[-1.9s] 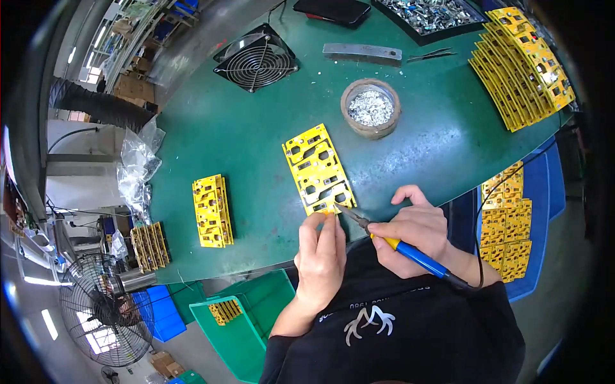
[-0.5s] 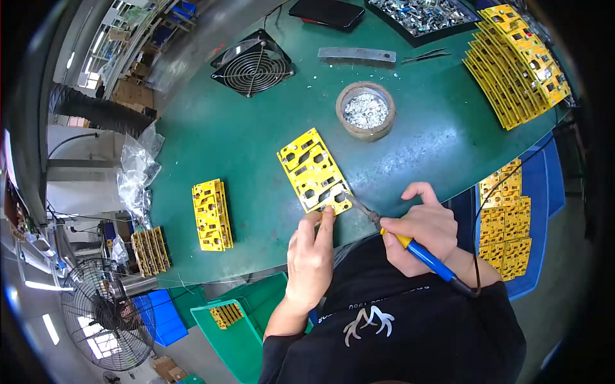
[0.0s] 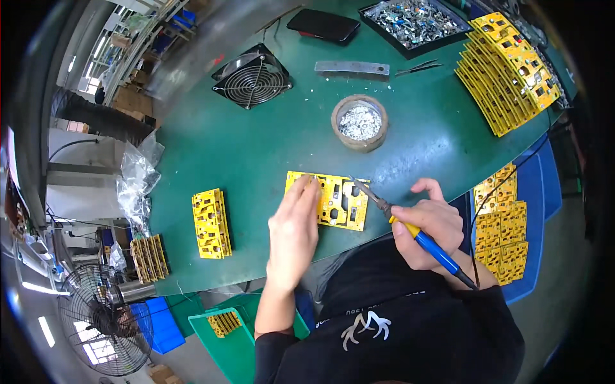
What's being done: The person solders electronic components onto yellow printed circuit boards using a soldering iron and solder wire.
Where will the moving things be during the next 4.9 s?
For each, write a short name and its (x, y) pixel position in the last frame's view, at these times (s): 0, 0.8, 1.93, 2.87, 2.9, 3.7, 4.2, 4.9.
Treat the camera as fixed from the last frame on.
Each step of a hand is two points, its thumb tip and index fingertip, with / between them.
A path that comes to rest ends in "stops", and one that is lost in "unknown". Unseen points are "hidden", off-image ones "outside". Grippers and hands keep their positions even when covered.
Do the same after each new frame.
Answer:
blue and yellow soldering iron: (417, 234) (413, 234) (404, 222) (382, 241) (383, 241) (397, 236) (411, 203) (400, 245)
yellow circuit board: (328, 200) (320, 210) (322, 209) (322, 208) (322, 208) (321, 205) (311, 188) (312, 189)
left hand: (315, 198)/(316, 184) (303, 232)/(300, 222) (316, 221)/(314, 215) (323, 218)/(320, 208) (322, 218)/(320, 208) (323, 220)/(316, 200) (306, 210)/(300, 200) (318, 243)/(323, 219)
right hand: (396, 223)/(394, 214) (394, 222)/(390, 212) (384, 211)/(382, 193) (361, 235)/(357, 224) (361, 235)/(357, 224) (373, 228)/(370, 216) (388, 192)/(390, 172) (376, 237)/(375, 228)

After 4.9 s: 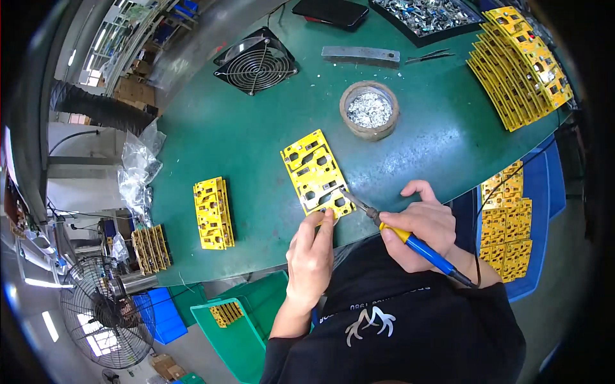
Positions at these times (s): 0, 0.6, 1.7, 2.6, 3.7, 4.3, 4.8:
blue and yellow soldering iron: (409, 239) (404, 246) (397, 245) (401, 248) (398, 245) (414, 230) (357, 210)
thin solder wire: (248, 281) (249, 278) (252, 276) (247, 278) (250, 276) (247, 279) (216, 278)
left hand: (324, 234)/(330, 210) (332, 226)/(326, 214) (336, 222)/(333, 214) (326, 224)/(329, 209) (336, 223)/(332, 219) (332, 245)/(314, 228) (295, 383)/(257, 366)
right hand: (384, 229)/(384, 220) (381, 238)/(378, 230) (376, 237)/(372, 230) (378, 238)/(375, 232) (375, 238)/(372, 231) (387, 221)/(386, 207) (335, 216)/(332, 192)

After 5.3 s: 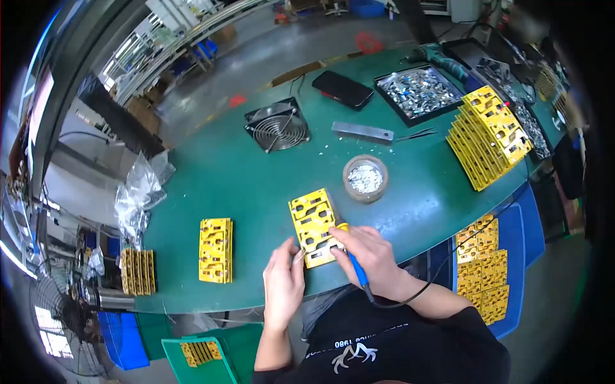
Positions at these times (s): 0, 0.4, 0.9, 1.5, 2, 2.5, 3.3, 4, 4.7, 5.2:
blue and yellow soldering iron: (350, 252) (343, 251) (402, 221) (524, 134) (522, 174) (393, 250) (361, 256) (395, 245) (401, 255) (391, 267)
yellow circuit board: (316, 227) (317, 233) (366, 201) (497, 114) stops
yellow circuit board: (213, 250) (213, 250) (213, 250) (213, 250) (213, 245) (205, 246) (331, 244) stops
thin solder wire: (231, 324) (240, 325) hidden hidden (193, 321) (187, 321) (233, 326) (236, 311) (241, 314) (244, 309)
left hand: (299, 255)/(291, 240) (307, 261)/(306, 249) (304, 264)/(302, 252) (309, 265)/(307, 253) (222, 261)/(197, 251) (214, 262)/(195, 256) (340, 280)/(319, 260) (315, 252)/(314, 251) (327, 250)/(327, 240) (329, 250)/(328, 242)
right hand: (335, 253)/(333, 229) (323, 274)/(329, 229) (381, 247)/(393, 198) (504, 143)/(521, 109) (498, 172)/(516, 138) (377, 255)/(374, 236) (350, 262)/(346, 242) (374, 245)/(380, 221) (380, 250)/(381, 231) (372, 263)/(370, 248)

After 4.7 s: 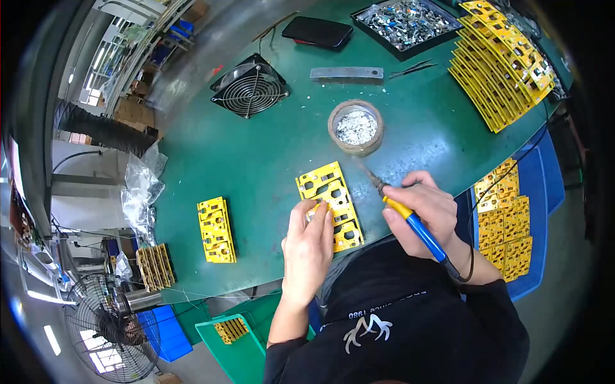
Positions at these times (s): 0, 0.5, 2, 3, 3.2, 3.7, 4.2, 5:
blue and yellow soldering iron: (410, 218) (399, 233) (400, 233) (385, 217) (383, 218) (424, 212) (415, 200) (406, 233)
yellow circuit board: (330, 207) (329, 207) (327, 204) (324, 199) (324, 199) (324, 199) (312, 184) (311, 184)
left hand: (328, 216)/(326, 204) (330, 215)/(327, 206) (324, 232)/(320, 201) (326, 208)/(322, 205) (325, 207)/(321, 205) (340, 244)/(328, 231) (327, 229)/(323, 216) (323, 232)/(317, 222)
right hand: (386, 213)/(383, 191) (377, 228)/(372, 213) (377, 225)/(374, 215) (361, 216)/(358, 205) (359, 216)/(356, 205) (397, 204)/(395, 188) (389, 192)/(389, 173) (381, 226)/(378, 214)

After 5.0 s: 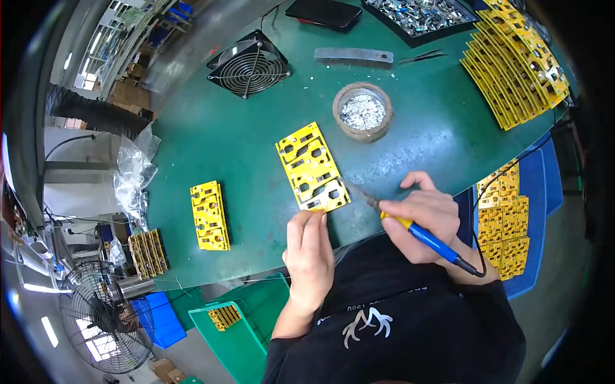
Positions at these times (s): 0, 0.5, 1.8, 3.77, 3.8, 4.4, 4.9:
blue and yellow soldering iron: (411, 227) (400, 235) (412, 234) (399, 239) (399, 239) (395, 239) (393, 245)
yellow circuit board: (312, 170) (312, 170) (312, 170) (330, 201) stops
left hand: (323, 220)/(318, 210) (331, 218)/(326, 208) (316, 233)/(321, 203) (332, 212)/(330, 205) (332, 211)/(330, 205) (333, 212)/(329, 201) (327, 224)/(328, 196)
right hand: (385, 218)/(383, 205) (373, 231)/(370, 221) (385, 222)/(384, 215) (375, 230)/(374, 220) (375, 230)/(374, 220) (370, 231)/(370, 222) (371, 235)/(370, 225)

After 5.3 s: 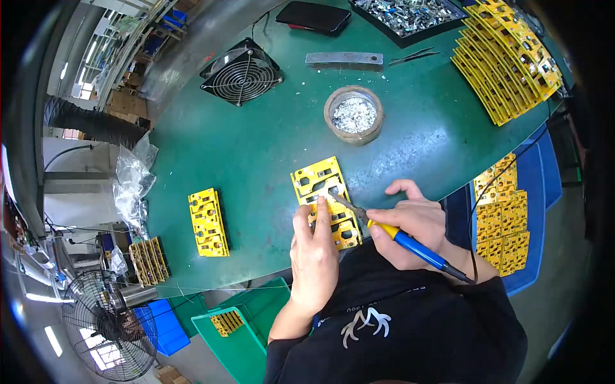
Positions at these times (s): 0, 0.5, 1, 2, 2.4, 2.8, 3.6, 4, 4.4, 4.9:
blue and yellow soldering iron: (397, 235) (404, 224) (410, 209) (395, 244) (396, 245) (390, 243) (386, 250) (401, 240) (400, 196) (362, 208)
yellow circuit board: (326, 204) (324, 201) (303, 182) (303, 180) (302, 179) (302, 179) (302, 179) (304, 180) (323, 199) (324, 200)
thin solder wire: (245, 289) (245, 288) (240, 288) (242, 289) (242, 289) (243, 286) (241, 287) (241, 287) (249, 284) (200, 298)
left hand: (323, 228)/(322, 198) (320, 227)/(318, 196) (300, 214)/(295, 205) (313, 237)/(314, 213) (321, 230)/(315, 218) (323, 230)/(318, 222) (314, 229)/(315, 212) (314, 231)/(316, 212) (353, 245)/(356, 232) (230, 238)/(205, 234)
right hand: (372, 228)/(372, 217) (378, 215)/(376, 200) (385, 200)/(383, 181) (369, 237)/(366, 229) (370, 238)/(366, 230) (366, 240)/(362, 231) (363, 245)/(359, 237) (373, 233)/(371, 224) (374, 197)/(374, 177) (348, 241)/(342, 186)

